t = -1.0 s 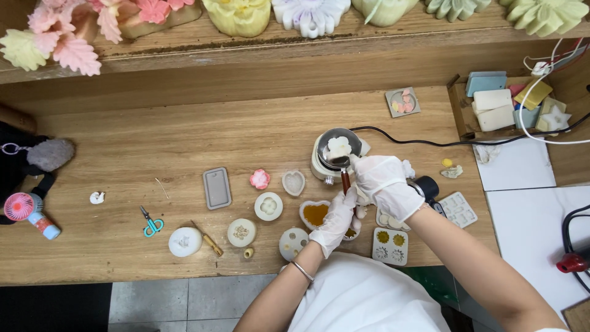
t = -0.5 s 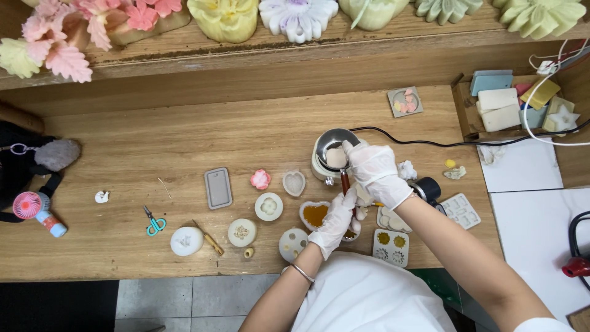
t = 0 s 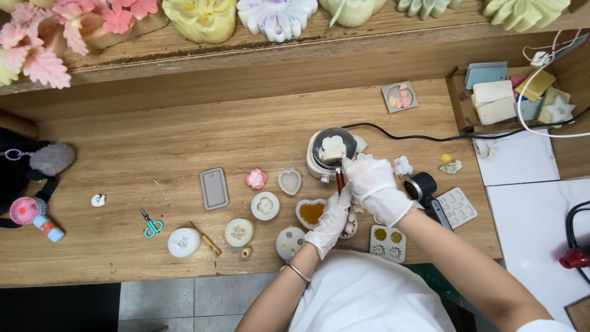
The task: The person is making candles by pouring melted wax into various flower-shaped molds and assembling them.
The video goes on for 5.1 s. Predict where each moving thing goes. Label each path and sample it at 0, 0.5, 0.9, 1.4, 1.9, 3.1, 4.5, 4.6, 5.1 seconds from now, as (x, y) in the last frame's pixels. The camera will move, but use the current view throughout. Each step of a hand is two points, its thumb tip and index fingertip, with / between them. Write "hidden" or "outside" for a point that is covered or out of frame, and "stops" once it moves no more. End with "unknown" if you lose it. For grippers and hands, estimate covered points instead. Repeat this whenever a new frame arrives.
metal spoon: (336, 160) (337, 142) (337, 158) (337, 143) (341, 149) (337, 139) (340, 135) (339, 137) (336, 149)
white flower-shaped wax piece: (333, 146) (334, 145) (335, 145) (328, 145) hidden (335, 151) (326, 149) (325, 148) (320, 153)
left hand: (348, 188)/(354, 203) (348, 187)/(356, 203) (348, 187)/(354, 203) (346, 188)/(355, 204) (346, 187)/(354, 205) (342, 186)/(352, 203) (340, 188)/(343, 198) (339, 190)/(341, 197) (313, 210)/(314, 200)
right hand: (350, 167)/(349, 156) (356, 157)/(349, 143) (354, 166)/(354, 163) (354, 155)/(353, 148) (347, 162)/(346, 156) (354, 147)/(346, 139) (356, 150)/(349, 129) (357, 153)/(350, 133) (357, 165)/(370, 145)

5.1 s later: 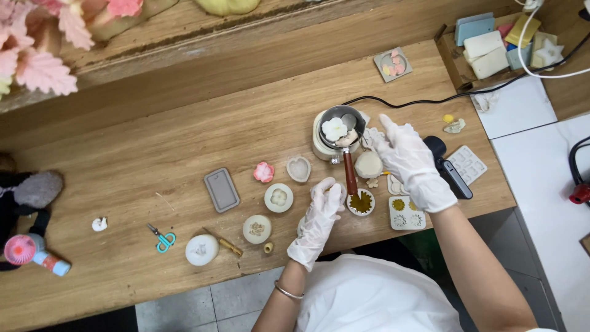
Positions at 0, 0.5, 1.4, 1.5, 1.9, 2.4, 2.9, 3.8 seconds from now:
metal spoon: (349, 122) (349, 122) (341, 135) (343, 131) (351, 112) (349, 111) (354, 122) hidden
white flower-shaped wax piece: (334, 128) (334, 128) (325, 130) (328, 135) (334, 128) (339, 127) (340, 132) (354, 126)
left hand: (336, 191)/(331, 181) (323, 208)/(314, 191) (327, 232)/(298, 215) (326, 235)/(297, 218) (323, 240)/(306, 223) (338, 230)/(329, 215) (334, 229)/(329, 217) (390, 167)/(364, 156)
right hand: (374, 138)/(383, 116) (332, 278)/(326, 270) (348, 145)/(347, 131) (344, 149)/(339, 134) (358, 117)/(351, 108) (362, 112)/(357, 107) (358, 118)/(356, 115) (358, 125)/(367, 123)

